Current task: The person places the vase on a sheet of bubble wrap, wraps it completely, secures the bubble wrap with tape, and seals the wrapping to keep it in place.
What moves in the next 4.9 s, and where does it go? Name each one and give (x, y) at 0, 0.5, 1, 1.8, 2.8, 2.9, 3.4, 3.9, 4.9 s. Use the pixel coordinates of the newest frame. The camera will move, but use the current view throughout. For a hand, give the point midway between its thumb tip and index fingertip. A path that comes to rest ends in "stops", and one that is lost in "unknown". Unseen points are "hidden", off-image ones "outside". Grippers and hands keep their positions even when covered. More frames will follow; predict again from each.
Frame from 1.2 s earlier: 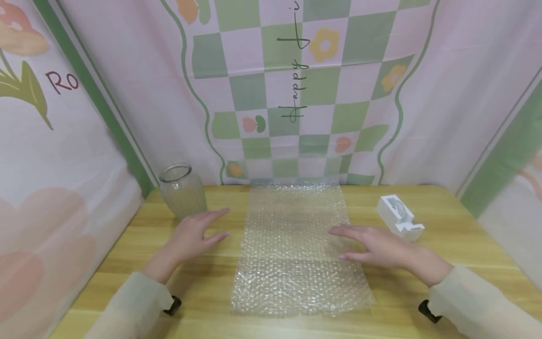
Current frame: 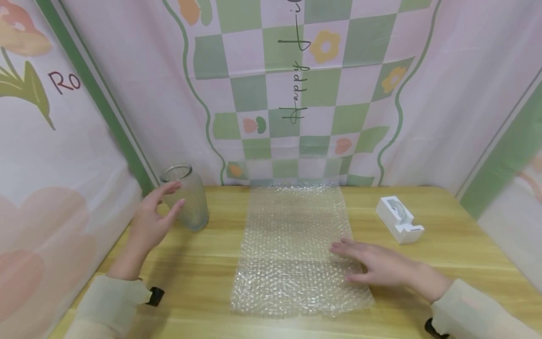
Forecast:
ribbed glass vase: (186, 198) (186, 198) (186, 198) (186, 198) (187, 198) (187, 198) (189, 198) (195, 199) (210, 203)
left hand: (192, 192) (167, 176) (180, 176) (189, 174) (191, 175) (191, 175) (191, 173) (197, 174) (214, 179)
right hand: (348, 263) (347, 266) (347, 272) stops

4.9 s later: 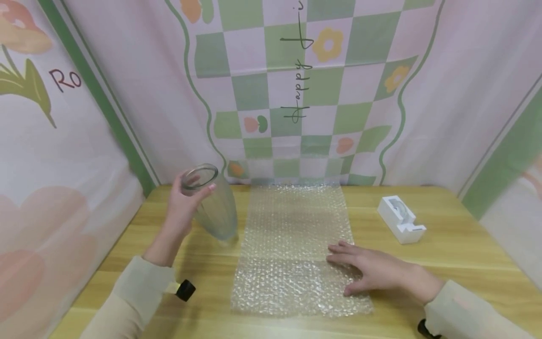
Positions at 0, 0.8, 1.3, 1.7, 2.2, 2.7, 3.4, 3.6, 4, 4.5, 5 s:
ribbed glass vase: (212, 202) (227, 208) (242, 215) (251, 221) (263, 229) (273, 238) (282, 242) (282, 242) (284, 243) (296, 250) (305, 257)
left hand: (215, 178) (230, 182) (245, 189) (253, 195) (263, 203) (273, 210) (270, 213) (270, 213) (271, 215) (278, 226) (280, 243)
right hand: (347, 274) (346, 271) (341, 270) (336, 264) (330, 263) (324, 261) (322, 261) (322, 262) (324, 263) (339, 265) (348, 263)

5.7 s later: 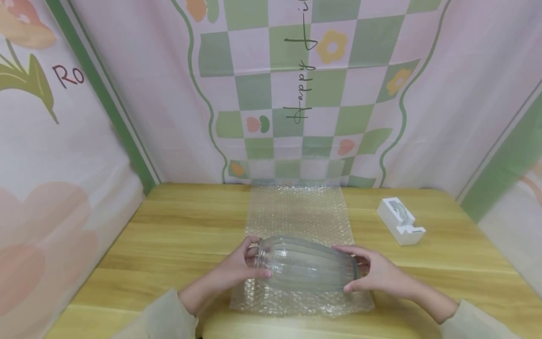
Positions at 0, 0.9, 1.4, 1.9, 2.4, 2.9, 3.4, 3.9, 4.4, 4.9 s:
left hand: (280, 257) (281, 266) (285, 264) (305, 263) (322, 274) (318, 270) (316, 267) stops
right hand: (350, 266) (349, 273) (348, 272) (348, 271) (349, 270) (344, 273) (356, 295) (356, 310) (357, 289) (346, 270)

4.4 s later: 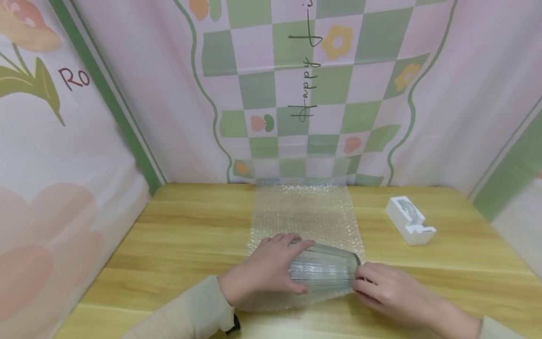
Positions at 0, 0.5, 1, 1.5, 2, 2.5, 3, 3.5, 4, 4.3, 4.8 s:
ribbed glass vase: (310, 266) (310, 267) (311, 266) (310, 264) (310, 265) (310, 263) (310, 260) (308, 255) stops
bubble wrap sheet: (307, 242) (307, 242) (308, 241) (308, 239) (307, 239) (308, 237) (309, 235) (307, 233) stops
left hand: (323, 266) (323, 266) (323, 270) (316, 290) (312, 278) (312, 272) (312, 266) (310, 260) (310, 255) (308, 253) (311, 250)
right hand: (366, 291) (353, 271) (354, 271) (353, 270) (352, 269) (353, 266) (347, 264) (333, 259) (331, 255) (330, 254) (331, 251)

